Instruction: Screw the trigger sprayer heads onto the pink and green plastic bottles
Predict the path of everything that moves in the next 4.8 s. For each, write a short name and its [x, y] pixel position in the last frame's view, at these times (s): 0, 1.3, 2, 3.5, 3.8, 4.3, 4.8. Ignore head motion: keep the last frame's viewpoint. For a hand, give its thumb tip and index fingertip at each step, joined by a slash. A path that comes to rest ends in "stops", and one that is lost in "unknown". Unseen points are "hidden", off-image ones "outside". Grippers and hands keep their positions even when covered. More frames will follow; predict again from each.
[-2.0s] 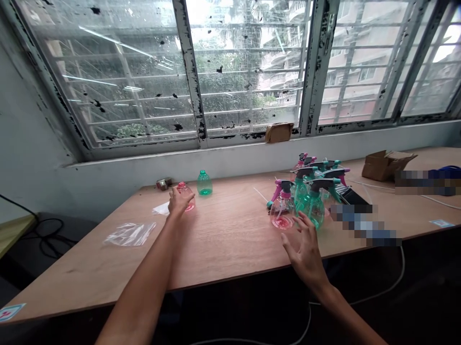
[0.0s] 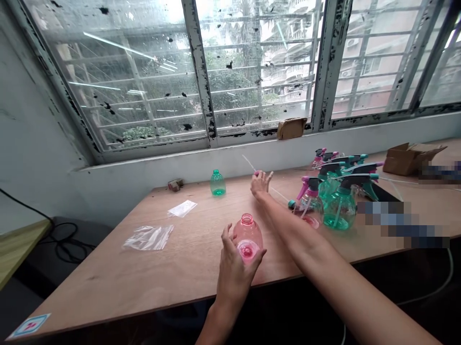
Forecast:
pink plastic bottle: [247, 239] [246, 235] [247, 232] [247, 233] [272, 242] [285, 244] [280, 246]
pink and grey trigger sprayer head: [261, 178] [323, 238] [312, 237] [315, 237] [315, 238] [313, 243] [312, 243]
left hand: [259, 250]/[232, 225] [218, 229]/[225, 226] [219, 229]/[224, 222] [219, 233]/[216, 219] [248, 241]/[233, 219] [266, 259]/[241, 219] [270, 262]/[242, 221]
right hand: [249, 180]/[251, 174] [312, 233]/[309, 229] [305, 227]/[297, 225] [305, 227]/[302, 232] [304, 227]/[300, 229] [299, 240]/[298, 237] [296, 243]/[295, 240]

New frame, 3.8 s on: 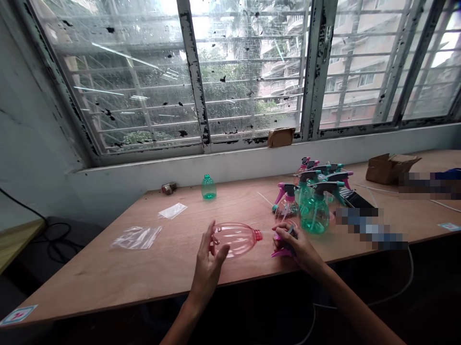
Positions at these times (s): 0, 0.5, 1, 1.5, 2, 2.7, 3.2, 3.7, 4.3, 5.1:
pink plastic bottle: [236, 240] [247, 242] [245, 244] [244, 246] [245, 244] stops
left hand: [225, 241]/[215, 222] [240, 258]/[222, 222] [244, 261]/[225, 224] [243, 258]/[226, 225] [241, 257]/[227, 226] [242, 258]/[225, 224] [240, 255]/[226, 225] [237, 253]/[227, 225] [242, 262]/[226, 223] [242, 261]/[229, 226]
right hand: [278, 230]/[276, 231] [273, 241]/[274, 240] [270, 244]/[271, 242] [269, 245]/[270, 242] [269, 246]/[270, 242] [270, 245]/[271, 244] stops

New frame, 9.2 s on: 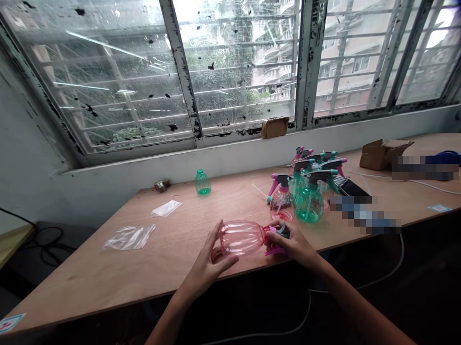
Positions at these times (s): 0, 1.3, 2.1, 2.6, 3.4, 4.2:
left hand: [234, 254]/[222, 221] [239, 259]/[220, 220] [235, 254]/[221, 222] [233, 250]/[224, 223] [239, 262]/[224, 223] [241, 266]/[222, 221]

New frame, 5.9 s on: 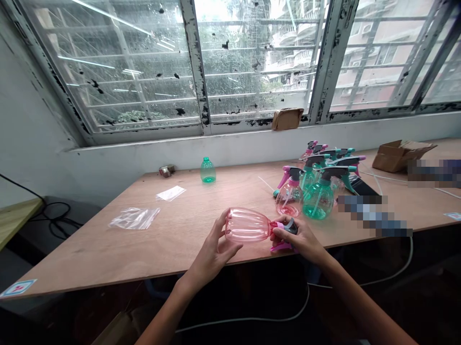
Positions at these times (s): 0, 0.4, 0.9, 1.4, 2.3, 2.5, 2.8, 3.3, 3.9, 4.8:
pink plastic bottle: [249, 225] [248, 228] [248, 229] [248, 229] [248, 229] [249, 227] [248, 227] [249, 231] [252, 234] [248, 236]
pink and grey trigger sprayer head: [285, 232] [285, 232] [285, 233] [285, 233] [285, 234] [284, 234] [284, 234] [285, 235] [286, 236] [285, 243]
left hand: [241, 244]/[229, 210] [238, 241]/[231, 211] [237, 241]/[227, 208] [239, 246]/[228, 209] [237, 247]/[228, 210] [236, 246]/[226, 209] [238, 249]/[227, 209] [239, 250]/[228, 212] [243, 256]/[228, 209] [238, 253]/[227, 211]

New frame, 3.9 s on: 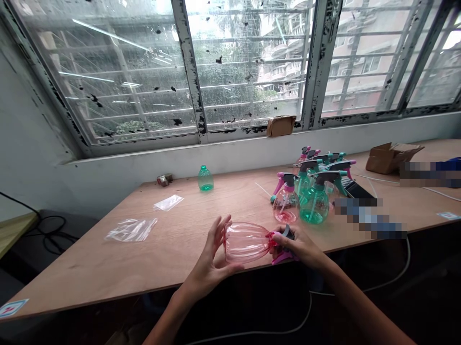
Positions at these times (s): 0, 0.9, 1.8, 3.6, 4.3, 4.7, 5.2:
pink plastic bottle: [247, 242] [242, 245] [234, 257] [228, 188] stops
pink and grey trigger sprayer head: [284, 242] [283, 250] [285, 266] [231, 166] stops
green plastic bottle: [205, 179] [205, 179] [205, 179] [205, 179] [207, 179] [203, 203] [211, 236]
teal and grey trigger sprayer head: [274, 200] [274, 200] [274, 200] [274, 202] [266, 217] [255, 243] [287, 254]
left hand: [241, 265]/[225, 218] [235, 262]/[224, 219] [217, 256]/[219, 226] [230, 188]/[228, 185] [209, 174]/[206, 169] [211, 199]/[198, 189] [225, 245]/[205, 221]
right hand: [272, 236]/[272, 242] [271, 245]/[272, 246] [271, 262]/[267, 263] [257, 195]/[262, 191] [235, 214]/[238, 198] [245, 260]/[240, 233] [274, 260]/[269, 238]

